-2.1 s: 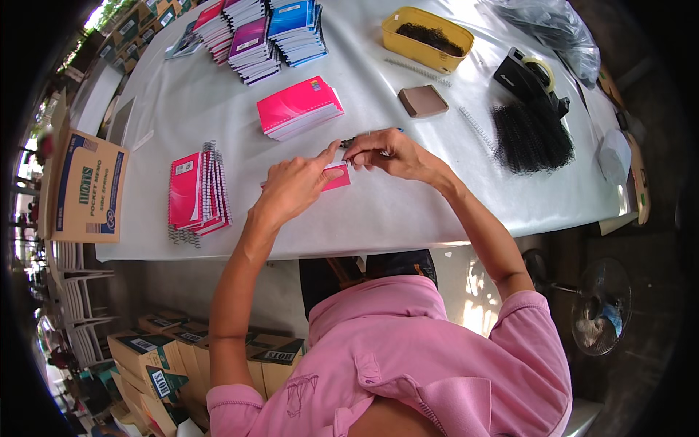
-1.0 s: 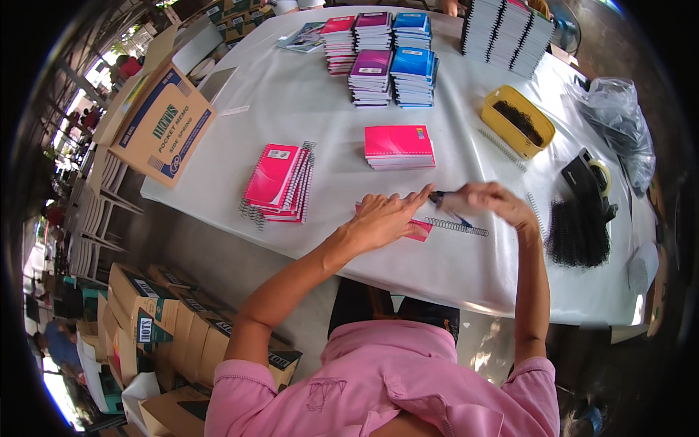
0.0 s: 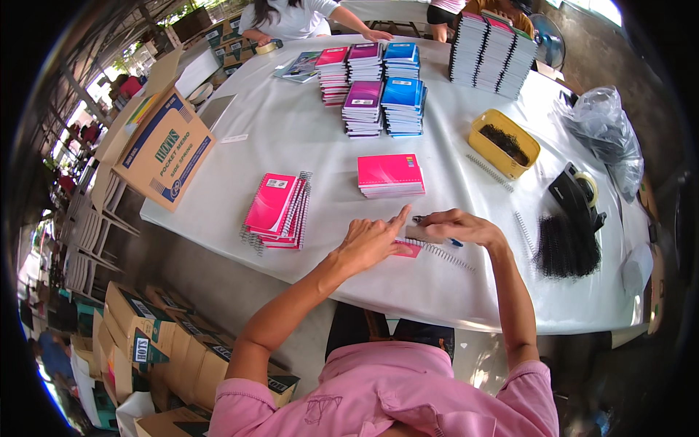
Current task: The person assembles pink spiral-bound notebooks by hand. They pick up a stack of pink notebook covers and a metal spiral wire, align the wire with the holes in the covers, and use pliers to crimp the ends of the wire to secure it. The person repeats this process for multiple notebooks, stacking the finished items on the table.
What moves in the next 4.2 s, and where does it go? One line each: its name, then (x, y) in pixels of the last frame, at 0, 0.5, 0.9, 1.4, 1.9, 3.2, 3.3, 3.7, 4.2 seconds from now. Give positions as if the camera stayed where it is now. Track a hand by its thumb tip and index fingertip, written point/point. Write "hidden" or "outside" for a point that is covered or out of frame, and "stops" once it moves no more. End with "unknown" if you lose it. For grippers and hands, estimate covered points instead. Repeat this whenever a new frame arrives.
metal spiral wire: (437, 251) (443, 247) (434, 240) (437, 251) (432, 256) (424, 244) (420, 228) (428, 236) (425, 235)
brown block: (426, 233) (426, 231) (467, 199) (467, 192) (472, 186) (417, 228) (439, 195) (448, 197) (414, 219)
left hand: (403, 252)/(405, 203) (408, 249)/(409, 200) (408, 252)/(415, 226) (404, 265)/(413, 234) (399, 257)/(409, 225) (392, 244)/(389, 199) (391, 242)/(389, 203) (394, 246)/(402, 207) (396, 237)/(366, 176)
right hand: (430, 232)/(423, 227) (433, 229)/(434, 224) (472, 209)/(472, 192) (478, 200)/(471, 188) (462, 197)/(476, 184) (432, 231)/(435, 221) (450, 212)/(451, 198) (446, 222)/(451, 200) (424, 222)/(417, 218)

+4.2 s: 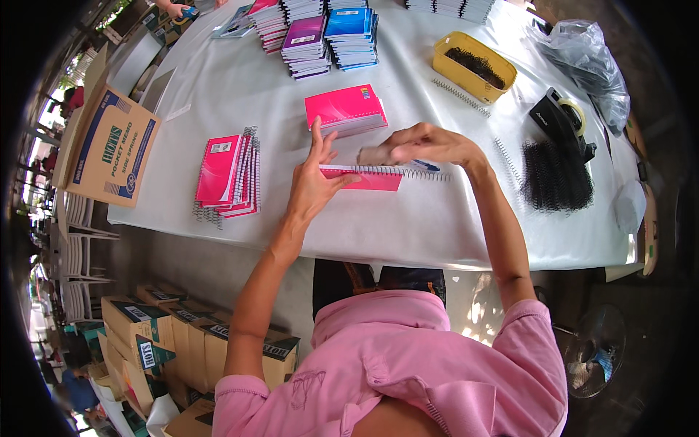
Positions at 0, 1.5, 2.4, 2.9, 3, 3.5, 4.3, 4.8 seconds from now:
pink notebook: (360, 179) (365, 167) (341, 142) (218, 167) (223, 163) (215, 168) stops
pink notebook: (343, 105) (343, 105) (343, 105) (343, 105) (342, 104) (341, 95) (354, 184) (371, 183)
metal spiral wire: (393, 172) (369, 151) (349, 139) (232, 163) (237, 161) (232, 167) stops
brown block: (378, 155) (469, 118) stops
blue-handled pliers: (424, 165) (415, 153) (367, 189) (427, 161) stops
left hand: (362, 177)/(316, 115) (356, 167)/(356, 145) (334, 165)/(336, 122) (241, 208)/(230, 162) (242, 189)/(227, 145) (322, 137)/(276, 74) (345, 193)/(308, 141) (374, 181)/(381, 146)
right hand: (390, 157)/(383, 152) (413, 156)/(413, 136) (374, 180)/(366, 190) (396, 122)/(403, 117) (374, 103)/(396, 100) (375, 83)/(372, 74) (370, 184)/(376, 178) (444, 154)/(444, 139)

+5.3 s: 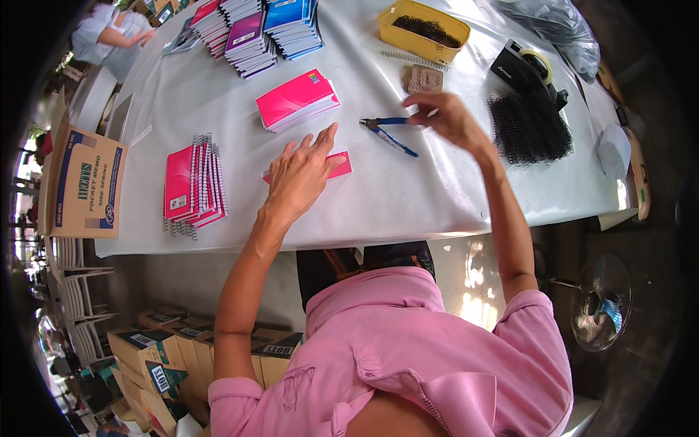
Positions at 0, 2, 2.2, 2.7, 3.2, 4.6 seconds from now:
pink notebook: (330, 166) (324, 181) (322, 181) (319, 181) (315, 187) (311, 176)
pink notebook: (295, 97) (280, 101) stops
metal spiral wire: hidden (385, 165) (389, 175) (390, 167) (387, 173) (351, 161)
brown block: (424, 81) (424, 81) (424, 81) (419, 69) (352, 120) (328, 150)
left hand: (341, 159)/(335, 122) (350, 185)/(362, 152) (353, 181)/(360, 148) (350, 188)/(357, 161) (347, 195)/(348, 153) (321, 179)/(301, 131)
right hand: (411, 117)/(407, 108) (306, 119)/(292, 89) (319, 107)/(306, 76) (427, 75)/(420, 57) (366, 142)/(365, 113) (339, 148)/(328, 148)

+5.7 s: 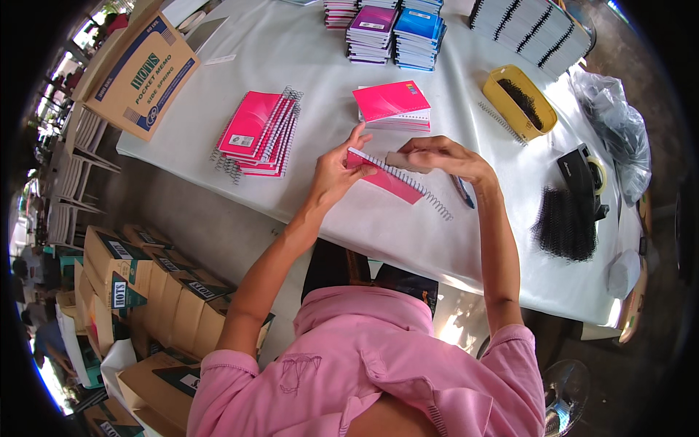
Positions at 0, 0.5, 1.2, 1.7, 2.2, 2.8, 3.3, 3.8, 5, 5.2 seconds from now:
pink notebook: (384, 178) (389, 183) (396, 116) (399, 117) (320, 87) (243, 119) (242, 131) stops
pink notebook: (391, 99) (391, 99) (391, 99) (391, 99) (391, 99) (391, 99) (402, 97) (380, 162) (372, 181) (393, 184)
metal spiral wire: (405, 178) (399, 174) (403, 121) (406, 120) (331, 90) hidden hidden (264, 129) stops
brown block: (407, 162) (407, 156) (509, 169) stops
blue-handled pliers: (463, 192) (463, 192) (453, 171) (415, 160) (467, 166) (467, 177) stops
left hand: (375, 170)/(361, 121) (374, 173)/(370, 134) (398, 138)/(400, 108) (393, 144)/(401, 109) (329, 111)/(317, 71) (216, 93)/(224, 87) (288, 105)/(279, 69) (364, 171)/(345, 123) (361, 187)/(349, 135) (401, 192)/(402, 129)
right hand: (410, 162)/(406, 158) (411, 152)/(409, 153) (450, 186)/(461, 166) (408, 172)/(418, 150) (460, 168)/(465, 159) (261, 129)/(237, 117) (419, 90)/(433, 97) (391, 167)/(399, 160) (388, 192)/(391, 186) (394, 195)/(394, 186)

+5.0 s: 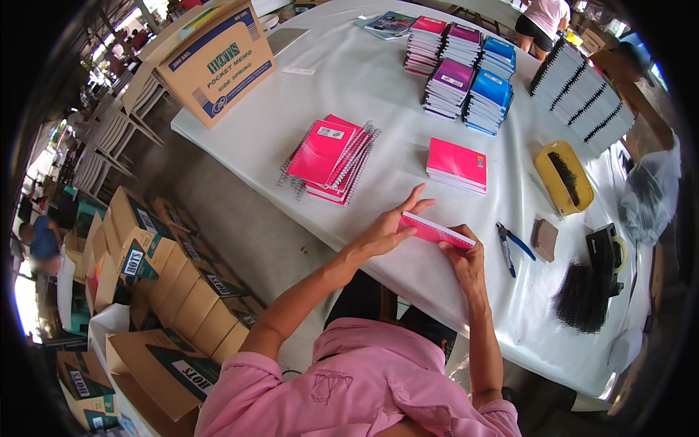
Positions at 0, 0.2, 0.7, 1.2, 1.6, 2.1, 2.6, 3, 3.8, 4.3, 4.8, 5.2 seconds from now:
pink notebook: (435, 232) (454, 239) (445, 240) (446, 236) (448, 235) (450, 236) (449, 235) (448, 235) (451, 234) (434, 232) (438, 238) (438, 240)
metal spiral wire: hidden hidden hidden hidden hidden hidden hidden (502, 241) (475, 236) (478, 241) (481, 260) (475, 260)
left hand: (418, 233)/(418, 182) (455, 246)/(470, 191) (442, 234)/(468, 222) (447, 238)/(460, 218) (444, 235)/(460, 214) (446, 236)/(460, 214) (445, 236)/(460, 213) (443, 232)/(458, 208) (450, 233)/(456, 209) (454, 245)/(470, 218) (450, 256)/(466, 237) (444, 261)/(470, 235)
right hand: (440, 243)/(443, 237) (444, 246)/(446, 238) (567, 258)/(577, 254) (583, 252)/(585, 241) (577, 248)/(574, 249) (565, 270)/(576, 266) (584, 274)/(584, 272) (496, 247)/(497, 234) (478, 243)/(479, 238) (475, 251)/(482, 241) (494, 246)/(495, 238) (542, 266)/(548, 241)

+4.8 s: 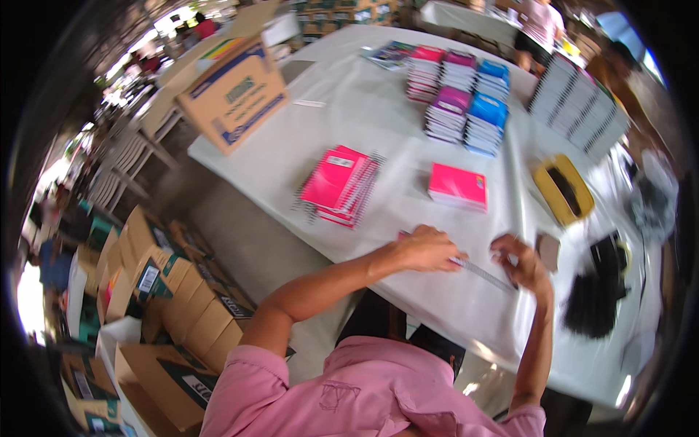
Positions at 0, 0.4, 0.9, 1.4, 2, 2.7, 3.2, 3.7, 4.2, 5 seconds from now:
pink notebook: (440, 255) (433, 256) (438, 253) (442, 249) (444, 247) (441, 250) (442, 253) (431, 244) (424, 245) (443, 219)
metal spiral wire: (484, 274) (478, 275) (481, 275) (479, 255) (472, 250) (458, 248) (452, 253) (449, 245) (448, 245) (451, 218)
brown block: (547, 251) (546, 253) (483, 247) (482, 240) (472, 229) (464, 229) (496, 224) (553, 247) stops
blue-handled pliers: (508, 268) (508, 268) (508, 268) (508, 268) (508, 268) (508, 268) (508, 268) (508, 268) (508, 268) (474, 260)
left hand: (453, 272)/(468, 253) (448, 276)/(472, 251) (438, 259)/(454, 213) (440, 254)/(458, 210) (441, 247)/(449, 184) (433, 243)/(430, 196) (432, 240)/(437, 206) (424, 243)/(437, 223) (417, 245)/(428, 235) (440, 232)/(445, 206)
right hand: (495, 260)/(496, 252) (547, 278)/(552, 252) (492, 251)/(476, 244) (495, 243)/(476, 234) (482, 230)/(470, 227) (472, 229)/(460, 227) (505, 230)/(498, 223) (433, 246)/(438, 235) (432, 243)/(427, 232) (474, 276)/(478, 252)

